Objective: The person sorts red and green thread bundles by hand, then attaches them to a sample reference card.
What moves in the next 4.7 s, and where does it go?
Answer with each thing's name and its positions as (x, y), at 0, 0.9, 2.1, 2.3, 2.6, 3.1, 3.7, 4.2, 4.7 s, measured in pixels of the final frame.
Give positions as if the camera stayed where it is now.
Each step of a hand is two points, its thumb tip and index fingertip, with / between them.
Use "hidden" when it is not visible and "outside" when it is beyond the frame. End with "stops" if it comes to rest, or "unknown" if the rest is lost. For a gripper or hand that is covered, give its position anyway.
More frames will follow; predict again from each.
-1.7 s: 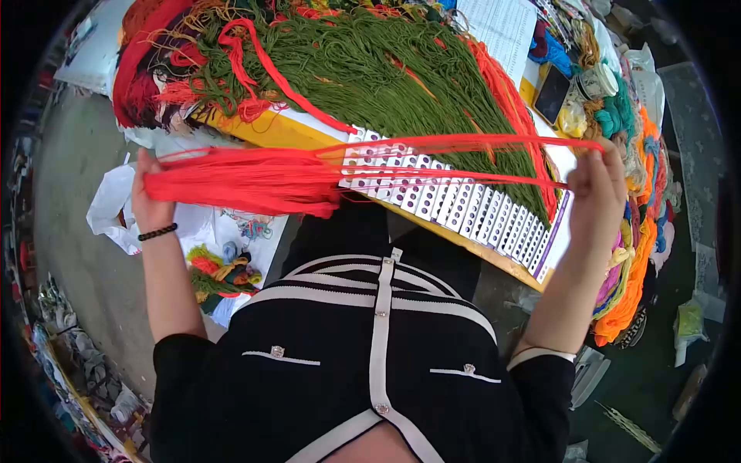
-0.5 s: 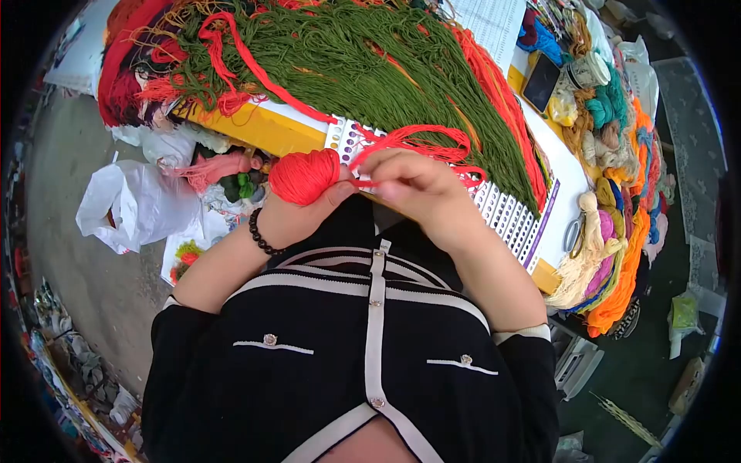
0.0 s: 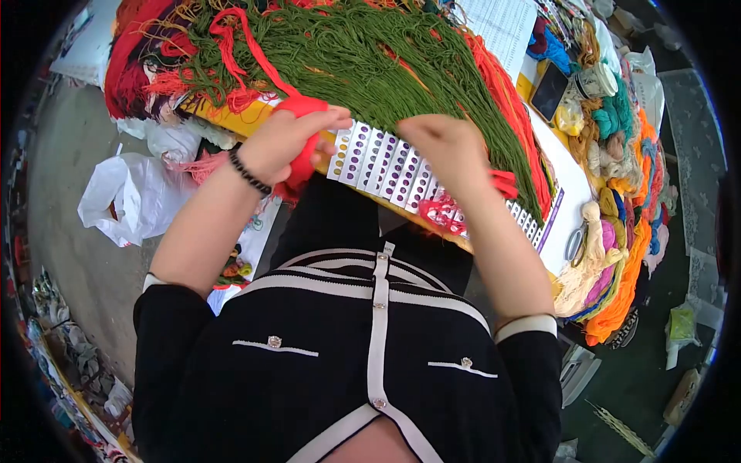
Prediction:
large red thread skein: (301, 127) (315, 109) (312, 106) (310, 105) (307, 107) (319, 115) (318, 117) (335, 120) (234, 121)
thin red thread bundle: (463, 199) (471, 179) (438, 188) (441, 190) (440, 192) (453, 177) (454, 181) (406, 144) (305, 103)
white perforated sample card: (353, 154) (359, 156) (360, 161) (358, 162) (358, 162) (359, 164) (358, 164) (373, 169) (358, 165)
left hand: (336, 112)/(344, 118) (348, 125)/(344, 109) (349, 111)/(357, 97) (352, 114)/(355, 95) (343, 117)/(346, 96) (356, 131)/(362, 106) (349, 112)/(356, 94) (369, 144)/(386, 113) (227, 69)/(244, 59)
right hand: (411, 129)/(408, 124) (372, 126)/(374, 138) (379, 128)/(374, 130) (375, 135)/(365, 133) (378, 128)/(371, 126) (368, 133)/(368, 121) (367, 143)/(366, 143) (408, 114)/(399, 114) (391, 130)/(390, 125)

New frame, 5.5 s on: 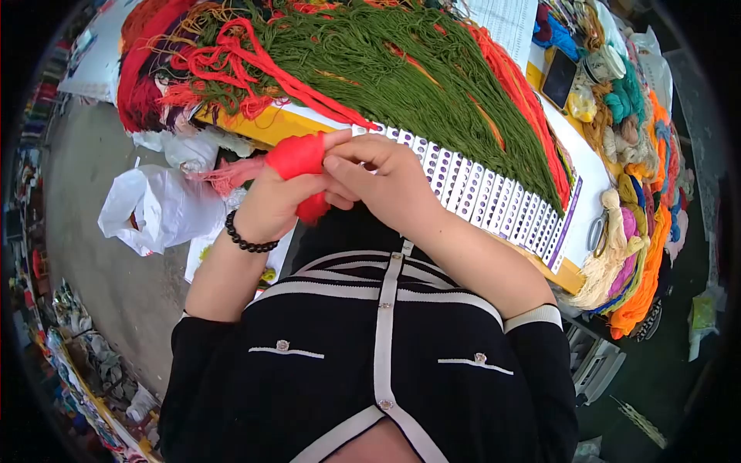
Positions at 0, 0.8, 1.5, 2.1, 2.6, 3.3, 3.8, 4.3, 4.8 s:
large red thread skein: (298, 160) (295, 166) (302, 164) (312, 164) (309, 164) (298, 159) (312, 165) (316, 164) (299, 158)
left hand: (331, 177)/(346, 135) (337, 171)/(351, 154) (333, 156)/(350, 153) (346, 174)/(357, 138) (339, 171)/(354, 142) (328, 163)/(347, 135) (345, 172)/(365, 140) (346, 172)/(368, 144) (328, 170)/(346, 139)
right hand: (335, 163)/(331, 163) (358, 168)/(350, 170) (366, 160)/(359, 164) (348, 163)/(345, 171) (355, 161)/(350, 170) (398, 129)/(382, 139) (359, 158)/(359, 173) (359, 158)/(355, 170) (401, 135)/(392, 138)

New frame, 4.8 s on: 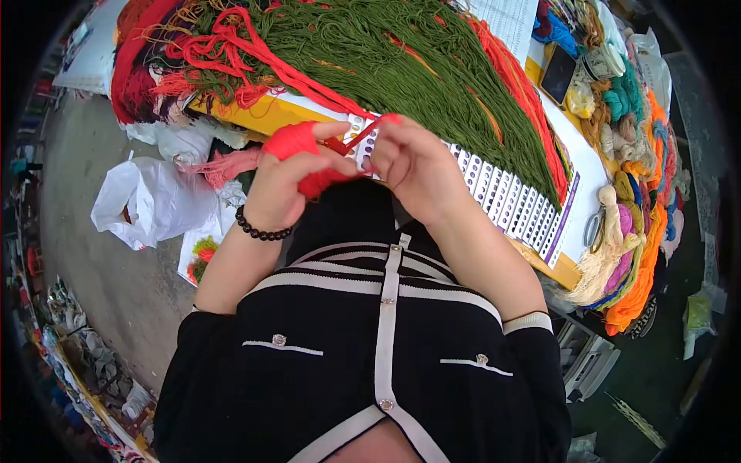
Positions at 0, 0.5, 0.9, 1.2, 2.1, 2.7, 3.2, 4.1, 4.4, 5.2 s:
large red thread skein: (295, 146) (315, 153) (306, 152) (303, 151) (237, 157) (196, 181) (339, 166) (328, 115) (332, 115) (339, 100)
thin red thread bundle: (373, 125) (373, 143) (376, 143) (375, 143) (503, 135) (486, 158) (483, 141) (527, 189) (515, 186) (510, 183)
white perforated sample card: (365, 146) (365, 146) (365, 146) (365, 146) (365, 146) (365, 146) (365, 146) (365, 146) (374, 143) (392, 153)
left hand: (325, 158)/(344, 127) (343, 165)/(365, 137) (342, 152)/(360, 140) (338, 144)/(352, 144) (124, 155)/(124, 146) (181, 149)/(198, 131) (383, 183)/(381, 187) (357, 109)/(366, 106) (367, 101)/(371, 109) (371, 121)/(367, 108)
right hand: (401, 122)/(392, 125) (359, 152)/(358, 165) (363, 152)/(359, 156) (362, 152)/(359, 161) (616, 143)/(610, 135) (538, 151)/(531, 136) (410, 190)/(405, 177) (414, 129)/(412, 129) (395, 128)/(397, 139) (402, 118)/(403, 131)

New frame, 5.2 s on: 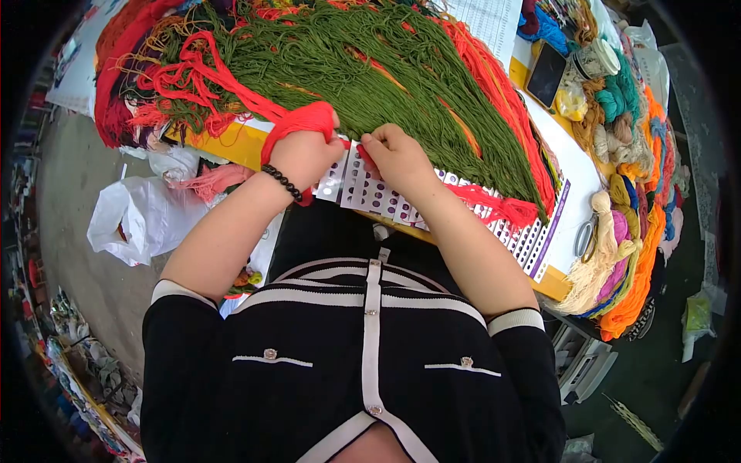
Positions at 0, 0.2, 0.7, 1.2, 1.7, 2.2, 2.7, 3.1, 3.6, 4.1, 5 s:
large red thread skein: (303, 124) (305, 122) (330, 137) (203, 140) (233, 164) (267, 190) (263, 186) (278, 187) (263, 185) (252, 187) (265, 188)
thin red thread bundle: (486, 203) (488, 202) (477, 200) (270, 110) (247, 101) stops
white perforated sample card: (357, 179) (357, 179) (356, 187) (356, 177) (332, 181) (331, 187) stops
left hand: (337, 144)/(333, 130) (336, 142)/(334, 126) (363, 152)/(375, 131) (182, 80)/(198, 66) (253, 165)/(270, 150) (299, 210)/(314, 167) (293, 193)/(311, 166) (313, 204)/(326, 160) (300, 189)/(312, 179) (275, 170)/(299, 161) (304, 190)/(320, 172)
right hand: (368, 140)/(372, 151) (368, 142)/(372, 149) (383, 134)/(376, 136) (379, 143)/(377, 142) (351, 158)/(351, 151) (305, 194)/(298, 198) (318, 185)/(306, 184) (308, 187)/(302, 195) (312, 190)/(302, 189) (343, 155)/(335, 159) (316, 190)/(308, 190)

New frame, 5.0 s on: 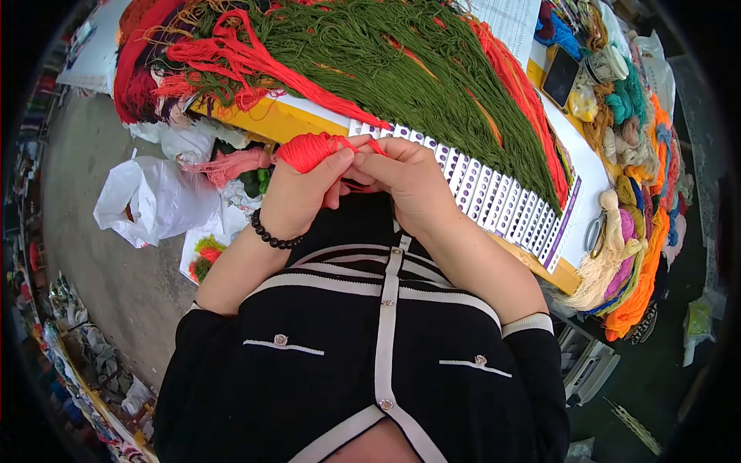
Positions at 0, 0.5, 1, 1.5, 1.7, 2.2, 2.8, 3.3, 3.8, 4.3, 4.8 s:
large red thread skein: (306, 152) (302, 151) (313, 151) (311, 154) (306, 155) (262, 167) (344, 155) (362, 112) (358, 103) (368, 103) (371, 107)
thin red thread bundle: (375, 146) (376, 141) (371, 141) (380, 142) (379, 144) (506, 171) (533, 194) (535, 190) (530, 187) (526, 190) (521, 191)
white perforated sample card: (384, 133) (384, 133) (384, 133) (384, 133) (384, 133) (384, 133) (401, 157) (416, 158) stops
left hand: (346, 155)/(361, 141) (332, 141)/(351, 132) (349, 162)/(364, 128) (344, 159)/(362, 136) (341, 148)/(359, 144) (151, 162)/(151, 161) (375, 120)/(387, 123) (400, 128)/(398, 119) (401, 122)/(394, 110) (413, 113)/(407, 101) (413, 120)/(413, 101)
right hand: (359, 155)/(351, 155) (370, 151)/(361, 150) (355, 150)/(352, 161) (365, 152)/(360, 155) (361, 158)/(361, 163) (651, 171)/(645, 163) (414, 140)/(413, 145) (417, 128)/(414, 142) (422, 133)/(417, 133) (425, 136)/(418, 134) (439, 132)/(432, 127)

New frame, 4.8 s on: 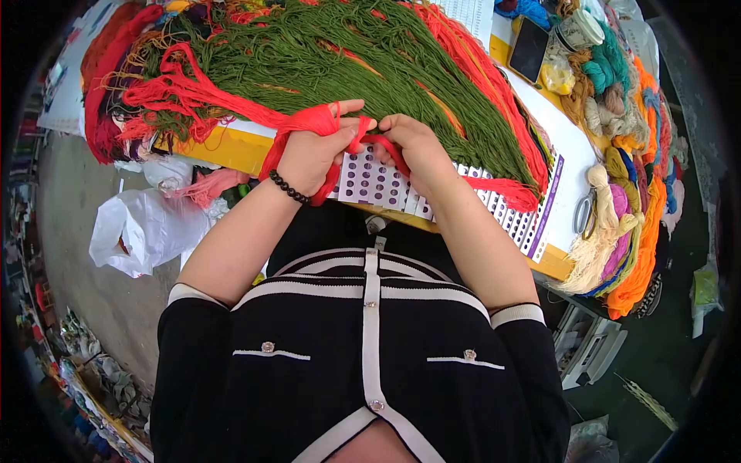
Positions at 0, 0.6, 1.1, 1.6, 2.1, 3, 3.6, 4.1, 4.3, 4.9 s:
large red thread skein: (310, 122) (245, 141) (214, 148) (263, 181) (250, 182) (251, 182) (242, 181) (267, 184) (261, 181) (261, 182)
thin red thread bundle: (486, 185) (327, 130) (227, 90) stops
white perforated sample card: (355, 177) (354, 175) (347, 173) (333, 186) (310, 210) (310, 210) (310, 210) hidden hidden hidden
left hand: (354, 128)/(356, 105) (248, 94)/(264, 91) (218, 123)/(239, 112) (300, 196)/(316, 153) (280, 174)/(300, 160) (279, 188)/(296, 158) (262, 172)/(284, 150) (302, 195)/(314, 153) (289, 188)/(308, 154) (293, 183)/(312, 155)
right hand: (389, 134)/(381, 129) (378, 134)/(377, 133) (360, 148)/(360, 145) (297, 185)/(291, 189) (308, 179)/(301, 179) (299, 182)/(292, 182) (333, 142)/(325, 150) (299, 178)/(302, 191) (296, 181)/(295, 189) (301, 175)/(295, 180)

